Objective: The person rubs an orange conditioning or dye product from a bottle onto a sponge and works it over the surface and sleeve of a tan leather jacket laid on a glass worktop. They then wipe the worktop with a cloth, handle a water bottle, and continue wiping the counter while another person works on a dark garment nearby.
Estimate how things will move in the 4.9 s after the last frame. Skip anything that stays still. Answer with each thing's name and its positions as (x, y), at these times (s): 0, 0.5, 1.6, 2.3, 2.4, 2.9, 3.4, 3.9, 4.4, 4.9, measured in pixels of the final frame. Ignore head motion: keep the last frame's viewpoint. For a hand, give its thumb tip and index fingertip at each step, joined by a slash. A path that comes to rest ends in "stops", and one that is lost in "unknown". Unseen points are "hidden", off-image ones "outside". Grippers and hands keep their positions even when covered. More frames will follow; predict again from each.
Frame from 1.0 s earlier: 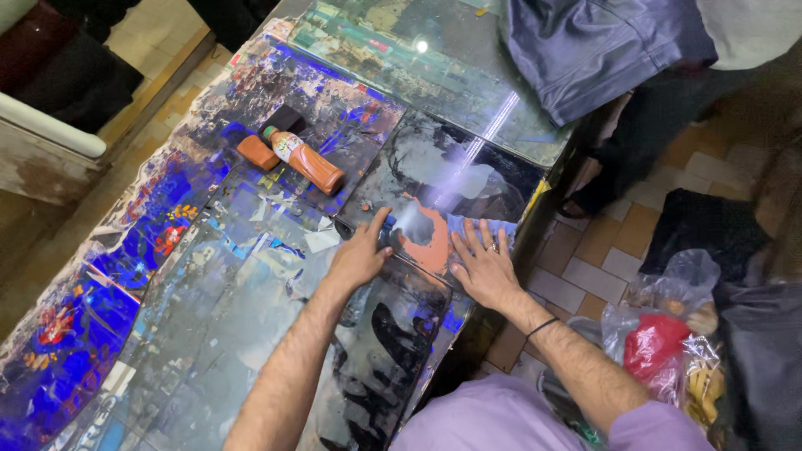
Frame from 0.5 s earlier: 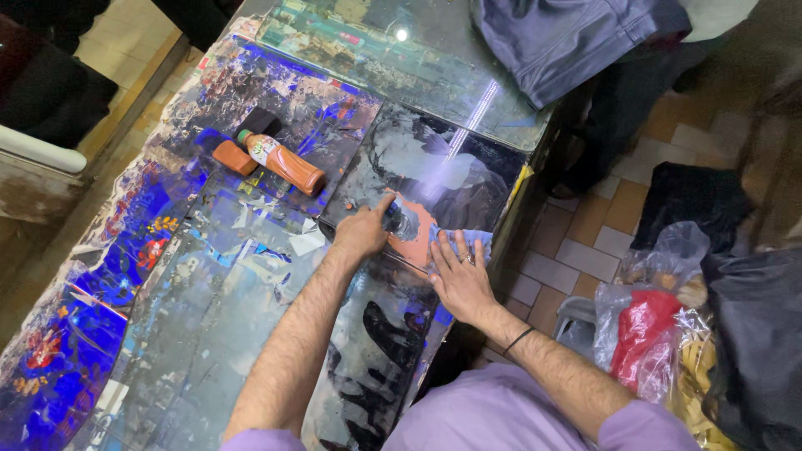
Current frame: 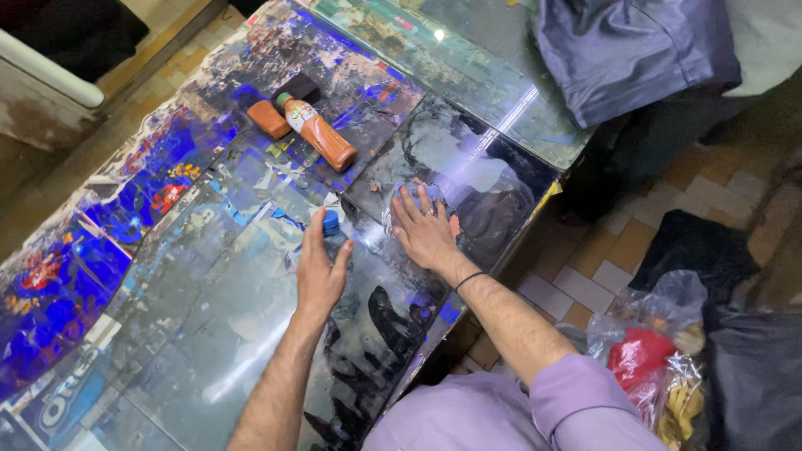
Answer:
blue stained wiping cloth: (424, 203) (456, 239) (401, 192) (459, 209) (447, 207) (448, 208) (491, 207) (523, 200) (474, 214) (417, 192)
clear water bottle with blue cap: (326, 244) (193, 437) outside (199, 434) (198, 435) (204, 433) (211, 421) (218, 418) (222, 417) (206, 432)
left hand: (349, 245)/(318, 209) (189, 414)/(124, 445) (223, 415)/(198, 412) (230, 399)/(214, 400) (230, 401)/(215, 403) (234, 397)/(219, 401) (241, 397)/(222, 397) (248, 396)/(229, 397) (248, 395)/(229, 396) (237, 400)/(222, 402)
right hand: (397, 232)/(396, 200) (431, 275)/(427, 242) (382, 215)/(381, 182) (431, 224)/(441, 188) (430, 231)/(434, 197) (441, 238)/(437, 204) (472, 229)/(465, 195) (501, 231)/(509, 196) (455, 232)/(453, 198) (407, 222)/(399, 190)

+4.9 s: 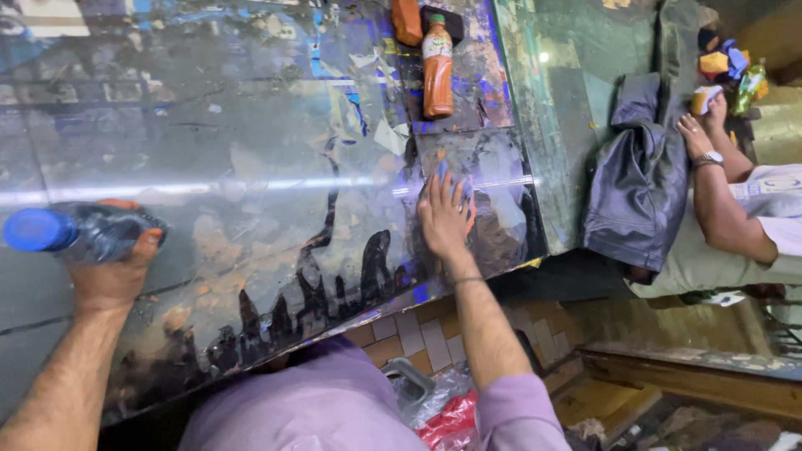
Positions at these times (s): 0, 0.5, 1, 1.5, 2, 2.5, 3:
blue stained wiping cloth: (450, 188) (503, 220) (480, 232) (490, 198) (477, 217) (480, 222) (481, 215)
clear water bottle with blue cap: (93, 233) (112, 239) (121, 236) (105, 236) stops
left hand: (164, 228)/(131, 216) (149, 227)/(120, 213) (144, 222)/(127, 210) (145, 221)/(117, 215) (150, 221)/(120, 207) (151, 220)/(119, 208) (153, 215)/(118, 202)
right hand: (422, 203)/(437, 174) (472, 219)/(495, 204) (456, 241)/(474, 216) (460, 209)/(478, 184) (504, 226)/(516, 208) (500, 225)/(500, 212) (500, 189)/(506, 184)

